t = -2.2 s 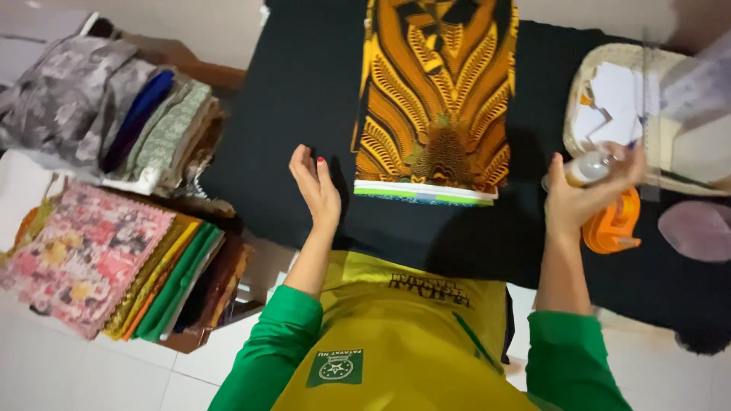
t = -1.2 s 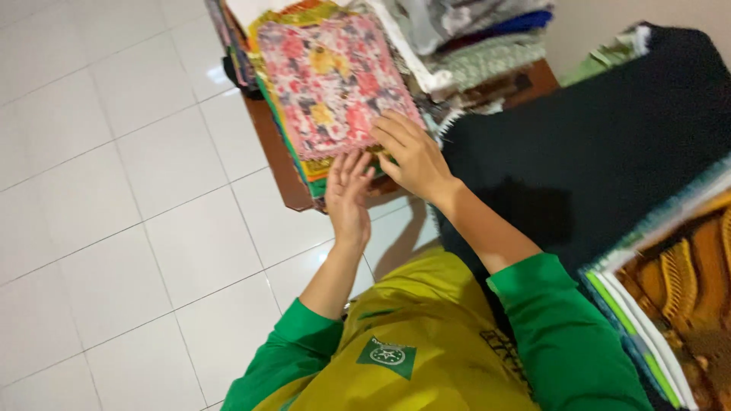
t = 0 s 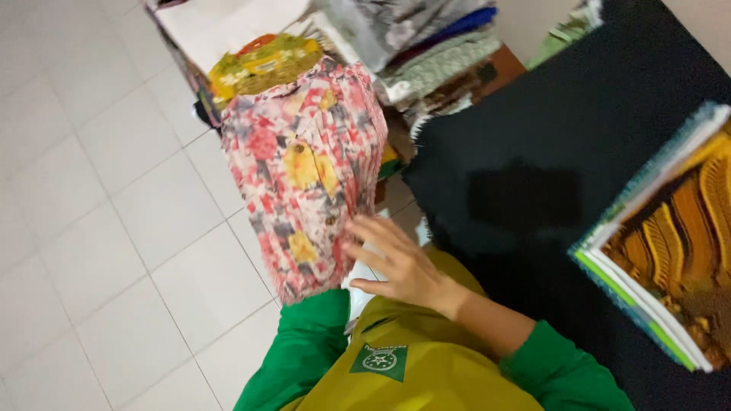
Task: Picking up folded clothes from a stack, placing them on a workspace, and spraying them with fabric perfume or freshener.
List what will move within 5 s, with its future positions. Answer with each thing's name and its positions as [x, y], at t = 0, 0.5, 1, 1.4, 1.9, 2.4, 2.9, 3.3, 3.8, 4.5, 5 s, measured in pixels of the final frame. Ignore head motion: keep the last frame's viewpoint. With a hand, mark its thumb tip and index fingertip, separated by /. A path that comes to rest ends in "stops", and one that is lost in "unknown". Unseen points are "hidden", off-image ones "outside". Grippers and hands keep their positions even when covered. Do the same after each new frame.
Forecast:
pink floral folded blouse: [306, 177] [511, 218] outside [729, 240] [707, 242] [702, 240] [706, 233] stops
small clear spray bottle: outside outside outside outside outside outside outside [693, 384] outside [664, 351] outside
left hand: [323, 118]/[346, 101] [553, 118]/[591, 131] [686, 140]/[730, 177] [641, 226]/[662, 208] [622, 230]/[639, 204] [569, 229]/[582, 201] [527, 212]/[530, 209] [547, 201]/[550, 193] stops
right hand: [353, 285]/[345, 245] [513, 307]/[536, 277] [720, 321]/outside [715, 336]/outside [694, 337]/outside [666, 374]/[708, 371] outside [713, 387]/outside outside [660, 348]/outside outside

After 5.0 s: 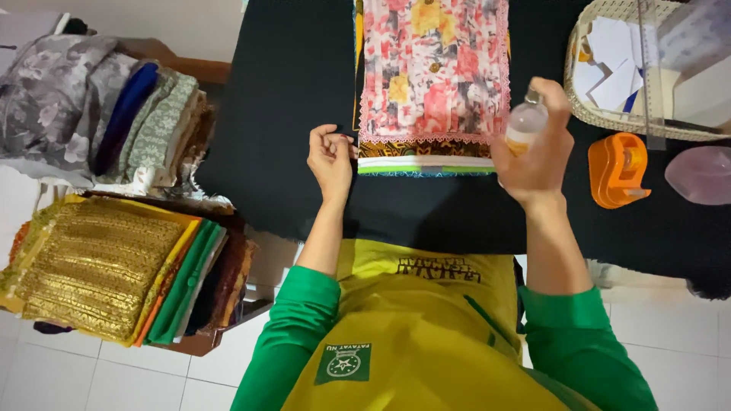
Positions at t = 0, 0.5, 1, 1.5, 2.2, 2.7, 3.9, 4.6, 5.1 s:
gold pleated folded garment: [101, 269] [101, 269] [101, 269] [101, 269] [101, 269] [101, 269] [108, 268] [154, 277] [357, 127]
small clear spray bottle: [524, 126] [486, 174] [590, 123] stops
left hand: [342, 135]/[336, 128] [339, 134]/[335, 128] [335, 135]/[331, 128] [335, 136]/[330, 130] [299, 197]/[285, 186] [203, 269]/[178, 267] [132, 297]/[130, 273] [123, 225]/[136, 198] [282, 52]/[314, 40]
right hand: [500, 126]/[540, 87] [472, 175]/[492, 137] [563, 119]/[631, 87] [551, 115]/[614, 94] [485, 145]/[540, 119] [269, 179]/[257, 162] [145, 283]/[129, 285] [218, 292]/[176, 240] [415, 183]/[434, 129]

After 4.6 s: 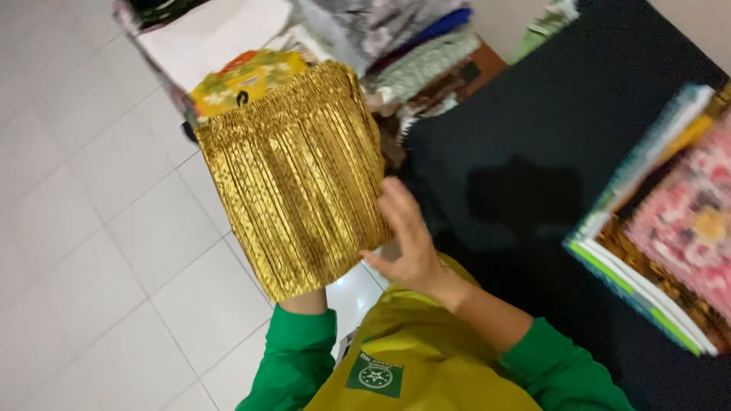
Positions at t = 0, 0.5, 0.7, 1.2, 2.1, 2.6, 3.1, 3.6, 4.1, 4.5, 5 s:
gold pleated folded garment: [297, 177] [567, 217] [722, 216] [726, 221] [710, 211] [714, 216] stops
small clear spray bottle: outside outside outside outside outside outside outside outside outside [691, 341] outside
left hand: [312, 122]/[334, 108] [573, 103]/[603, 112] [669, 112]/[695, 129] [699, 180]/[706, 171] [639, 183]/[635, 144] [664, 335]/outside [663, 317]/[728, 252] [531, 180]/[538, 151] [526, 177]/[532, 153] [529, 178]/[531, 157] [526, 179]/[533, 161]
right hand: [362, 251]/[383, 197] [587, 309]/[649, 282] [729, 321]/outside outside outside outside outside outside [729, 325]/outside [677, 329]/outside outside

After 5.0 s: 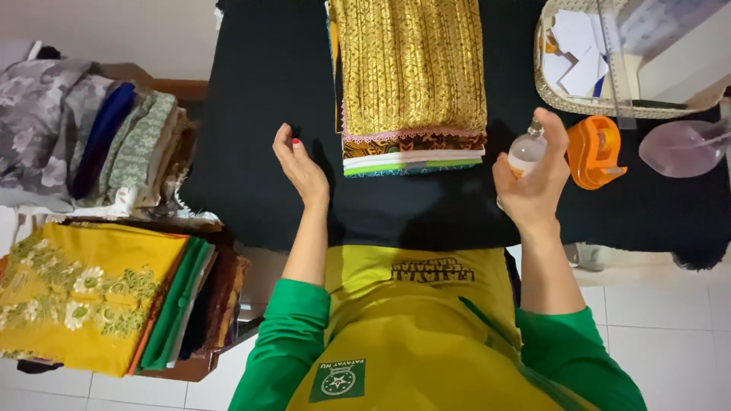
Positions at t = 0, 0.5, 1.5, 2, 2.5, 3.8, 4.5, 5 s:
yellow embroidered folded blouse: [86, 295] [86, 295] [86, 295] [86, 295] [86, 295] [42, 302] [129, 319] [231, 252]
small clear spray bottle: [525, 152] [531, 69] [520, 110] [565, 113] [561, 117] hidden hidden [558, 124]
left hand: [294, 141]/[287, 126] [291, 142]/[285, 127] [290, 141]/[285, 126] [289, 143]/[287, 129] [300, 162]/[291, 151] [149, 312]/[149, 290] outside [81, 92]/[107, 70]
right hand: [504, 154]/[542, 118] [515, 76]/[545, 26] [503, 115]/[540, 71] [547, 108]/[586, 89] [537, 127]/[595, 108] [111, 285]/[84, 291] [200, 350]/[172, 356] [316, 268]/[302, 227]

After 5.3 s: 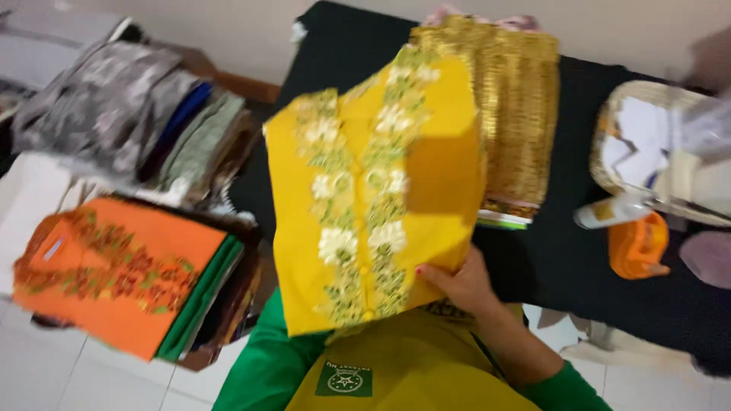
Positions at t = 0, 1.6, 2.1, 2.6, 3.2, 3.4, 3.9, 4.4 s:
yellow embroidered folded blouse: [371, 194] [475, 103] [467, 105] stops
right hand: [421, 270]/[423, 248] [518, 156]/[527, 124] [540, 129]/[594, 93] [470, 86]/[492, 45] [467, 120]/[503, 73] [482, 152]/[519, 110] [563, 238]/[619, 233] [604, 193]/[650, 179]

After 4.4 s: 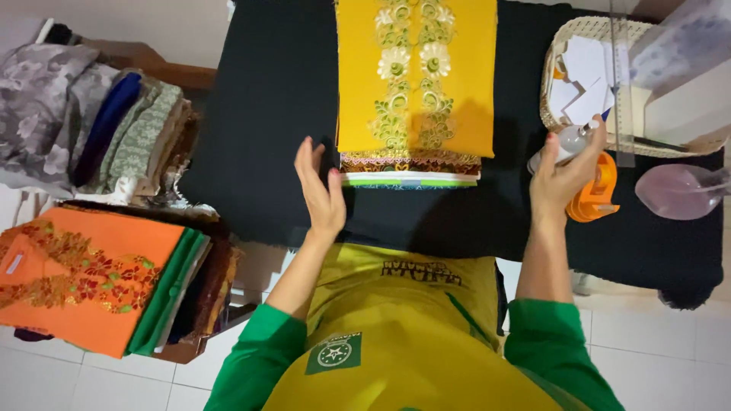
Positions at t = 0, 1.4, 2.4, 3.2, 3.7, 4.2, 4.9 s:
small clear spray bottle: [564, 145] [463, 109] [516, 48] [532, 149] [575, 129] [563, 136] [563, 136]
left hand: [338, 167]/[312, 140] [304, 141]/[288, 128] [298, 142]/[286, 130] [300, 142]/[290, 129] [296, 141]/[287, 129] [296, 145]/[287, 132] [248, 243]/[226, 235]
right hand: [555, 137]/[596, 116] [451, 106]/[452, 73] [500, 51]/outside [509, 148]/[539, 119] [557, 125]/[609, 105] [545, 127]/[617, 110] [348, 191]/[354, 168]

